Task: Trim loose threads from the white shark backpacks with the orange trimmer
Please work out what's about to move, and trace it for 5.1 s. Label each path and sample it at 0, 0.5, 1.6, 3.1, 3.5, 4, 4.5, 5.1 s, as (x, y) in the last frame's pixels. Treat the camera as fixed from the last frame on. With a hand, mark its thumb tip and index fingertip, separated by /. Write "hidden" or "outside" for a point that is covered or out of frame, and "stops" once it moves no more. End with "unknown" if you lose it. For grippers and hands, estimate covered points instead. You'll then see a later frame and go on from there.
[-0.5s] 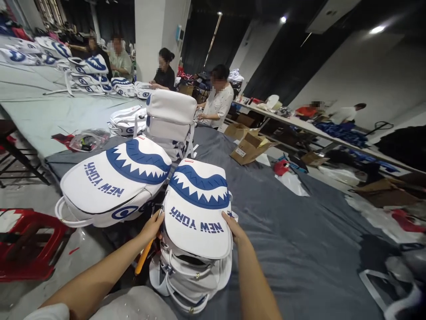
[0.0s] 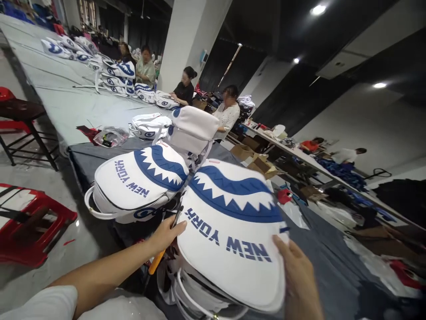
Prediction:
white shark backpack: (232, 233) (155, 159) (150, 157) stops
white shark backpack: (190, 298) (190, 298) (202, 241) (202, 243) (200, 235) (202, 244) (202, 246) (217, 251)
small metal thread snips: (177, 216) (66, 191) (172, 259) hidden (175, 255) hidden hidden (186, 262)
left hand: (187, 221)/(189, 222) (87, 192)/(94, 180) (169, 270)/(170, 265) (169, 261)/(167, 263) (176, 265)/(172, 267) (175, 231)/(173, 233) (190, 312)/(197, 302) (200, 268)/(200, 263)
right hand: (269, 237)/(272, 235) (180, 175)/(180, 174) (178, 278)/(176, 280) (231, 314)/(225, 314) (240, 276)/(238, 273) (224, 292)/(212, 279) (229, 249)/(225, 246) (206, 294)/(205, 268)

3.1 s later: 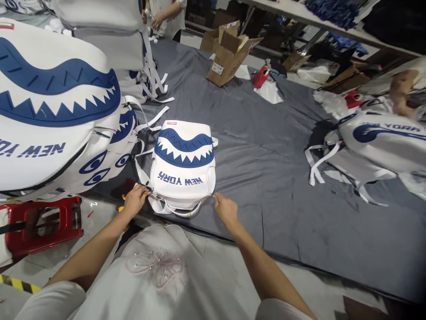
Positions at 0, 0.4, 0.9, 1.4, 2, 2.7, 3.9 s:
white shark backpack: (184, 164) (180, 160) (182, 165) (182, 167) (190, 164) (188, 163) (195, 180)
orange trimmer tool with metal nozzle: (122, 209) (122, 209) (122, 209) (122, 209) (122, 209) (233, 235) (218, 251)
small metal thread snips: hidden (156, 186) hidden hidden (146, 190) hidden hidden
left hand: (152, 193)/(151, 195) (159, 192)/(157, 195) (148, 170)/(146, 172) (178, 213)/(183, 204) (157, 189)/(163, 183) (176, 210)/(180, 202) (142, 189)/(142, 191)
right hand: (212, 196)/(209, 198) (214, 171)/(214, 170) (199, 189)/(188, 185) (193, 157)/(190, 157) (171, 202)/(163, 186) (240, 222)/(228, 221) (221, 250)/(211, 245)

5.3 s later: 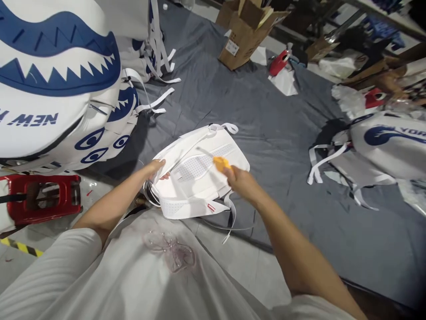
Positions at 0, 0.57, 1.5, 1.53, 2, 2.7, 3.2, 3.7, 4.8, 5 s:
white shark backpack: (198, 171) (200, 169) (196, 164) (196, 163) (195, 166) (204, 169) (192, 157) (193, 156) (189, 155) (190, 154)
orange trimmer tool with metal nozzle: (222, 165) (223, 186) (245, 202) (236, 203) (228, 206) (196, 216) (199, 212) (201, 217) (186, 250) (184, 251)
left hand: (167, 159)/(169, 165) (170, 162)/(171, 164) (169, 168)/(173, 172) (169, 168)/(173, 172) (180, 173)/(182, 167) (176, 159)/(183, 166) (164, 155)/(173, 161) (162, 153)/(175, 160) (165, 153)/(175, 160) (167, 159)/(170, 165)
right hand: (220, 170)/(223, 181) (232, 184)/(233, 196) (244, 215)/(241, 227) (241, 212)/(237, 224) (238, 205)/(237, 216) (195, 220)/(190, 230) (195, 221)/(194, 224) (199, 224)/(196, 226) (181, 257)/(173, 264) (179, 258)/(171, 265)

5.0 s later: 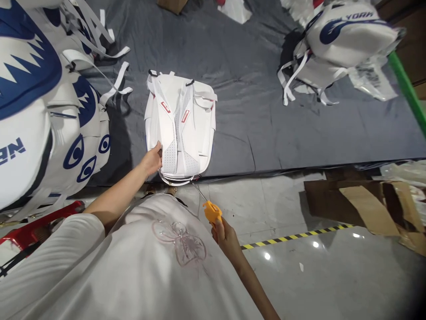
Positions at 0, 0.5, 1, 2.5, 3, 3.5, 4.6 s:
white shark backpack: (180, 127) (180, 128) (180, 129) (154, 135) (197, 152) (185, 139) (183, 145)
orange trimmer tool with metal nozzle: (212, 212) (209, 211) (192, 199) (197, 185) (196, 177) (195, 167) (227, 151)
left hand: (161, 142)/(166, 147) (183, 175)/(183, 177) (179, 174)/(184, 163) (162, 139)/(168, 131) (216, 167)/(222, 167) (163, 118)/(162, 122) (157, 138)/(157, 143)
right hand: (215, 217)/(211, 227) (210, 214)/(207, 224) (193, 203)/(193, 206) (199, 191)/(196, 194) unknown

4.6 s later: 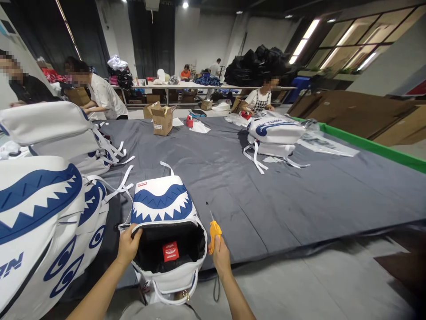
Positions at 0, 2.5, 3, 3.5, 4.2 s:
white shark backpack: (166, 233) (149, 217) (129, 219) (126, 221) (137, 219)
orange trimmer tool with metal nozzle: (215, 234) hidden (172, 244) (201, 246) (181, 248)
small metal thread snips: hidden hidden (132, 217) (128, 215) (140, 213)
left hand: (141, 229)/(142, 232) (167, 225)/(163, 235) (135, 212)/(138, 223) (128, 207)/(133, 218) (143, 208)/(145, 218)

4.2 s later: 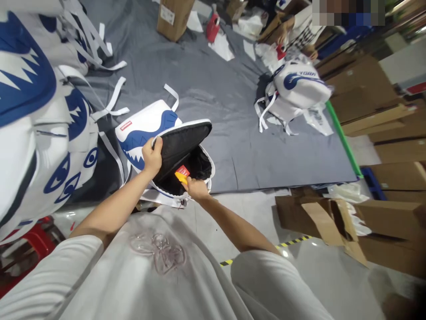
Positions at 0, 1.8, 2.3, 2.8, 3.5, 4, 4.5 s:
white shark backpack: (32, 111) (32, 111) (32, 111) outside hidden (133, 147) (161, 159)
white shark backpack: (165, 149) (177, 157) (242, 131) (257, 133) stops
orange trimmer tool with metal nozzle: (182, 179) hidden hidden (163, 161) (195, 171) (226, 186) (194, 155)
small metal thread snips: (154, 143) hidden hidden (4, 193) hidden hidden hidden
left hand: (160, 137)/(158, 150) (155, 170)/(136, 159) (214, 143)/(206, 124) (54, 186)/(6, 178) unknown

